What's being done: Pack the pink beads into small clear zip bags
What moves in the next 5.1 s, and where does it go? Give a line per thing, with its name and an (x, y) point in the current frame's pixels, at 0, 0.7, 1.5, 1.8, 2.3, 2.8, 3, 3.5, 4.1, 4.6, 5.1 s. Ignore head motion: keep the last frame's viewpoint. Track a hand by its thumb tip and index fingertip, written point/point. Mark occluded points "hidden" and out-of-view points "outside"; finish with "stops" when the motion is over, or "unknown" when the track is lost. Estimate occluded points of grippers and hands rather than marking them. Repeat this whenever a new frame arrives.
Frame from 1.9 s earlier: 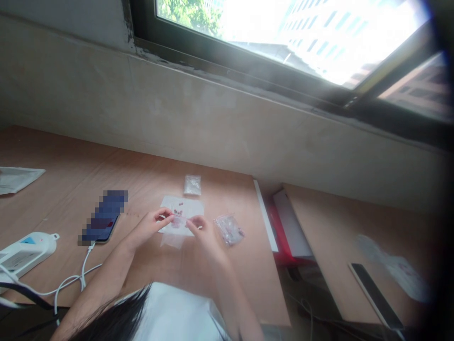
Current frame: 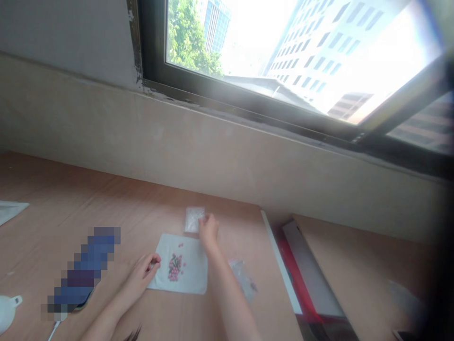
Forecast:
small clear zip bag: hidden (228, 273) (173, 299) (174, 295) (174, 294) (174, 294) (173, 294) (172, 281) (151, 280) (154, 276) (158, 268)
left hand: (159, 263)/(160, 262) (158, 267)/(159, 265) (177, 291)/(180, 296) (176, 292)/(174, 301) (176, 290)/(171, 306) (176, 290)/(171, 306) (171, 285)/(165, 298) (167, 286)/(162, 297) (143, 276)/(140, 287) (146, 267)/(145, 273) (155, 259)/(153, 262)
right hand: (203, 218)/(205, 216) (236, 272)/(235, 276) (174, 291)/(164, 290) (179, 286)/(175, 297) (180, 287)/(174, 304) (180, 293)/(171, 307) (179, 289)/(174, 305) (180, 281)/(174, 281) (168, 278)/(170, 279) stops

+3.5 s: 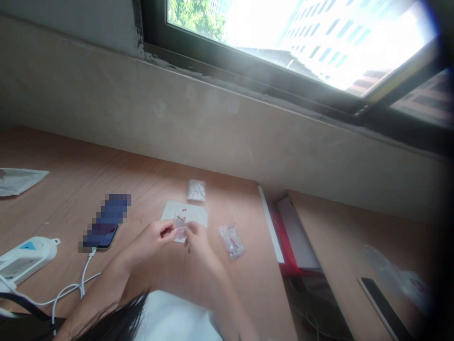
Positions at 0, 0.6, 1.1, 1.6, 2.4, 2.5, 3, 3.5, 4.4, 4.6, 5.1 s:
small clear zip bag: (180, 229) (162, 231) (164, 228) (168, 223) (172, 222) (173, 223) (173, 227) (180, 239) (176, 242) (179, 244) (180, 238)
left hand: (177, 230)/(173, 237) (156, 227)/(153, 236) (158, 221)/(157, 226) (165, 214)/(163, 218) (169, 212)/(167, 217) (169, 213)/(168, 218) (162, 226)/(160, 232) (178, 223)/(179, 228) (179, 224)/(178, 230) (181, 226)/(181, 232) (179, 221)/(175, 226)
right hand: (186, 231)/(182, 231) (176, 229)/(177, 232) (177, 229)/(179, 233) (179, 229)/(180, 232) (181, 229)/(181, 232) (182, 229)/(181, 232) (187, 226)/(186, 229) (195, 224)/(192, 222) (188, 225)/(185, 230) (185, 226)/(186, 230) (183, 235)/(185, 240)

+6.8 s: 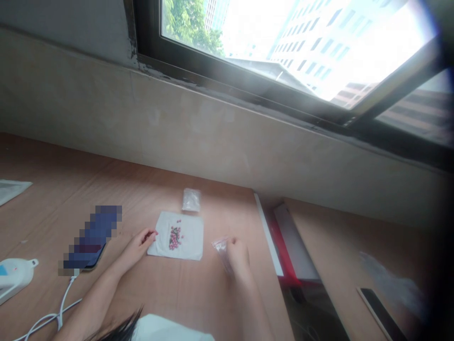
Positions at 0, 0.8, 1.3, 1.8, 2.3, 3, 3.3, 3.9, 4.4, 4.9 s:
small clear zip bag: (221, 248) (175, 254) (176, 252) (175, 249) (177, 246) (157, 245) (155, 244) (160, 238) (164, 237) (165, 238)
left hand: (158, 234)/(160, 235) (177, 249)/(179, 258) (178, 248)/(176, 260) (175, 246)/(172, 260) (171, 245)/(164, 257) (148, 242)/(144, 251) (144, 242)/(141, 252) (153, 230)/(148, 239) (160, 228)/(156, 236) (160, 230)/(160, 235)
right hand: (232, 240)/(226, 244) (179, 244)/(182, 255) (181, 243)/(182, 252) (177, 240)/(181, 249) (181, 245)/(180, 246) (171, 241)/(173, 243) (167, 245)/(171, 246) (170, 246)/(173, 246) (172, 245)/(175, 246) (174, 245)/(175, 245)

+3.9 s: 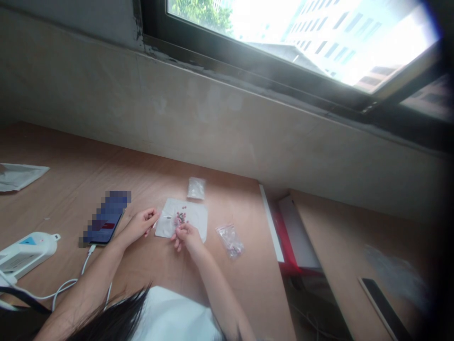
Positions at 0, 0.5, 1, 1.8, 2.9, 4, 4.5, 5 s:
small clear zip bag: (167, 222) (170, 220) (172, 222) (178, 226) (177, 230) (179, 228) (199, 187) (195, 184)
left hand: (161, 213)/(156, 221) (167, 212)/(163, 219) (167, 214)/(167, 219) (168, 215)/(171, 215) (176, 215)/(175, 221) (175, 213)/(176, 217) (164, 215)/(166, 220) (164, 215)/(165, 221)
right hand: (176, 229)/(179, 230) (178, 228)/(181, 229) (180, 228)/(181, 229) (190, 223)/(189, 222) (190, 218)/(187, 221) (186, 229)/(185, 235) (206, 188)/(206, 189) (195, 186)/(195, 181)

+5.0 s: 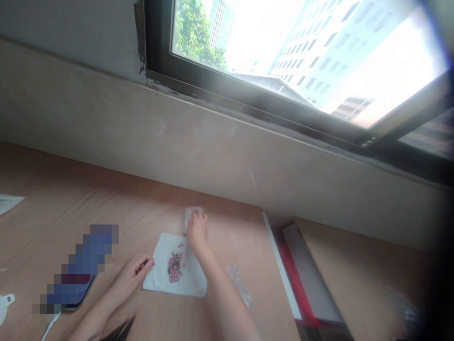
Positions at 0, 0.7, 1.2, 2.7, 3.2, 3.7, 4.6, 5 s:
small clear zip bag: hidden (229, 278) (227, 292) (173, 291) (178, 276) (170, 279) (153, 276) (157, 269)
left hand: (154, 261)/(155, 268) (154, 264)/(154, 269) (155, 269)/(157, 273) (178, 279)/(171, 296) (177, 280)/(173, 292) (158, 282)/(157, 290) (141, 271)/(134, 282) (150, 266)/(142, 276)
right hand: (192, 219)/(192, 212) (226, 271)/(225, 281) (235, 281)/(229, 291) (177, 294)/(177, 308) (187, 280)/(189, 289) (177, 274)/(175, 275) (165, 281)/(168, 281) (167, 281)/(170, 281)

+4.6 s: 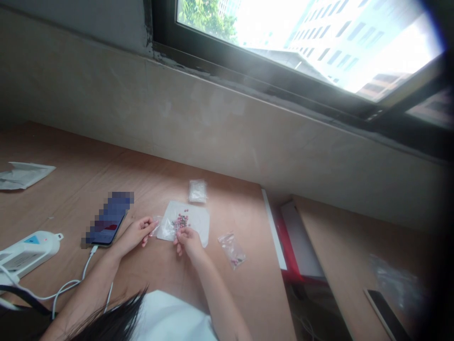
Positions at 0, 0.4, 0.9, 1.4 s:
small clear zip bag: (166, 227) (169, 222) (174, 224) (182, 239)
left hand: (157, 222)/(152, 230) (164, 217)/(158, 224) (158, 217)/(152, 229) (182, 217)/(178, 226)
right hand: (176, 231)/(178, 234) (178, 231)/(180, 234) (190, 225)/(191, 224) (197, 223)/(194, 225)

